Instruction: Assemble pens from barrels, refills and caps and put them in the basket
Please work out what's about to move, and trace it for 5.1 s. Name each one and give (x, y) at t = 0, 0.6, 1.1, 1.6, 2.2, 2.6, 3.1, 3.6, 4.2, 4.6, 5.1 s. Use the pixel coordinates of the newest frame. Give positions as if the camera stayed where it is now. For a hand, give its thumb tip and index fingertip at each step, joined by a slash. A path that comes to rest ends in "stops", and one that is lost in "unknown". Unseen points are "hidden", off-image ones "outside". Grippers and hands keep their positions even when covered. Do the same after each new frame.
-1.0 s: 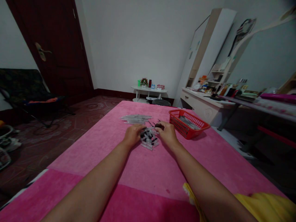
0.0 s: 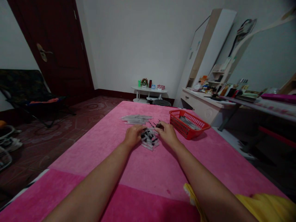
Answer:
translucent pen barrel: (145, 128) (145, 128) (145, 128) (132, 122) (132, 123) (135, 124) (136, 125) (138, 126) (139, 126) (142, 126) (142, 126)
clear pen cap: hidden hidden hidden hidden (157, 132) (155, 126) (154, 127) (151, 126) (152, 127) stops
left hand: (142, 131)/(147, 128) (142, 132)/(148, 129) (142, 131)/(148, 128) (137, 124)/(137, 122) (138, 121)/(135, 121) (140, 122)/(138, 122) (142, 122)/(140, 123) (143, 123)/(142, 123) (145, 124)/(141, 125) stops

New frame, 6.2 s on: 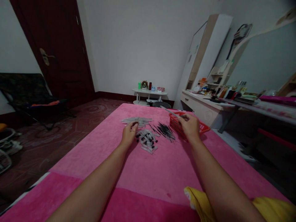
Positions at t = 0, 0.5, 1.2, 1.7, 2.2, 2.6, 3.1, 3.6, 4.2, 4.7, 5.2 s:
translucent pen barrel: (178, 116) (186, 121) hidden hidden hidden hidden hidden hidden hidden hidden hidden
translucent pen barrel: hidden hidden (129, 122) (130, 125) (129, 126) (129, 126) (132, 126) (133, 126) (140, 129) (141, 130) (145, 132)
black pen refill: hidden hidden hidden hidden hidden hidden (156, 123) (156, 127) (152, 129) hidden hidden
small black pen end plug: hidden hidden hidden hidden hidden hidden hidden hidden hidden (156, 141) (157, 133)
left hand: (139, 125)/(139, 124) (136, 133)/(137, 133) (135, 124)/(133, 123) (137, 124)/(133, 123) (130, 123)/(129, 124) (132, 124)/(131, 122) (134, 129)/(138, 123) (135, 130)/(139, 125) (140, 132)/(146, 128) (140, 134)/(147, 129) (142, 135)/(149, 131)
right hand: (177, 118)/(178, 120) (186, 120)/(188, 120) (163, 136)/(160, 135) (166, 137)/(167, 137) (159, 135)/(158, 135) (160, 134)/(159, 134) (168, 126)/(165, 125) (168, 128)/(165, 127) (159, 129)/(158, 128) (158, 142)/(156, 140) (158, 134)/(157, 132)

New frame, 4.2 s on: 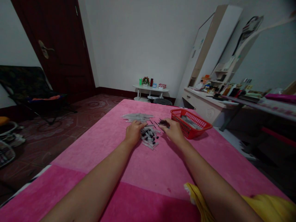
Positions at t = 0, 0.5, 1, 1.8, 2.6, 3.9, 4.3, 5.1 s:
small black pen end plug: hidden (157, 136) (158, 129) (158, 129) (158, 128) hidden hidden hidden
right hand: (160, 125)/(160, 124) (159, 138)/(157, 136) (159, 130)/(158, 128) (160, 129)/(157, 128) (160, 128)/(158, 128) (159, 126)/(159, 131) stops

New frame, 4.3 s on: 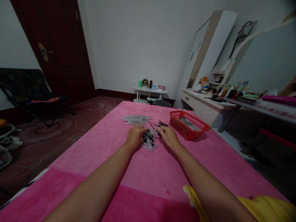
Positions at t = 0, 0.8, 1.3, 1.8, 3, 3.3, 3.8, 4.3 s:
translucent pen barrel: (146, 129) (146, 129) (133, 122) (132, 121) (140, 125) (140, 125) (140, 126) (144, 125)
small black pen end plug: hidden hidden (133, 115) (125, 117) (130, 123) (131, 123) (130, 124) hidden
clear pen cap: hidden hidden (154, 145) (158, 134) (155, 130) (153, 129) (153, 128) hidden
left hand: (142, 133)/(149, 130) (142, 133)/(149, 130) (137, 124)/(139, 122) (139, 121)/(136, 121) (145, 123)/(142, 123) (146, 124)/(142, 124) (148, 125)/(142, 126) (149, 124)/(145, 124)
right hand: (157, 128)/(158, 134) (158, 129)/(158, 133) (156, 148)/(154, 144) (160, 138)/(156, 135) (156, 131)/(155, 129) stops

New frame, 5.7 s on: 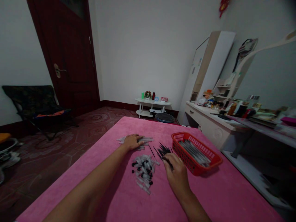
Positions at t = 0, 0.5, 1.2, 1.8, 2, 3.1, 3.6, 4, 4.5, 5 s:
translucent pen barrel: (166, 160) (161, 163) (161, 164) (160, 164) (158, 167) hidden hidden hidden hidden hidden
left hand: (144, 141)/(144, 137) (142, 146)/(140, 142) (141, 150)/(139, 142) (140, 151)/(139, 143) (140, 150)/(139, 142) (127, 161)/(128, 159) (124, 162)/(127, 156) (127, 164)/(129, 159) (125, 164)/(129, 159) (125, 164)/(129, 159)
right hand: (166, 161)/(162, 159) (161, 165)/(158, 165) (161, 165)/(158, 166) (162, 166)/(159, 167) (159, 168)/(156, 169) (171, 166)/(171, 163) (169, 166)/(169, 163) (168, 167)/(169, 164) (164, 166)/(161, 161) (162, 170)/(157, 167)

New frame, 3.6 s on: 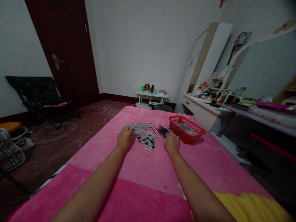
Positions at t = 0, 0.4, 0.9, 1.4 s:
right hand: (166, 138)/(166, 137) (166, 139)/(166, 137) (163, 137)/(161, 134) (162, 139)/(158, 137)

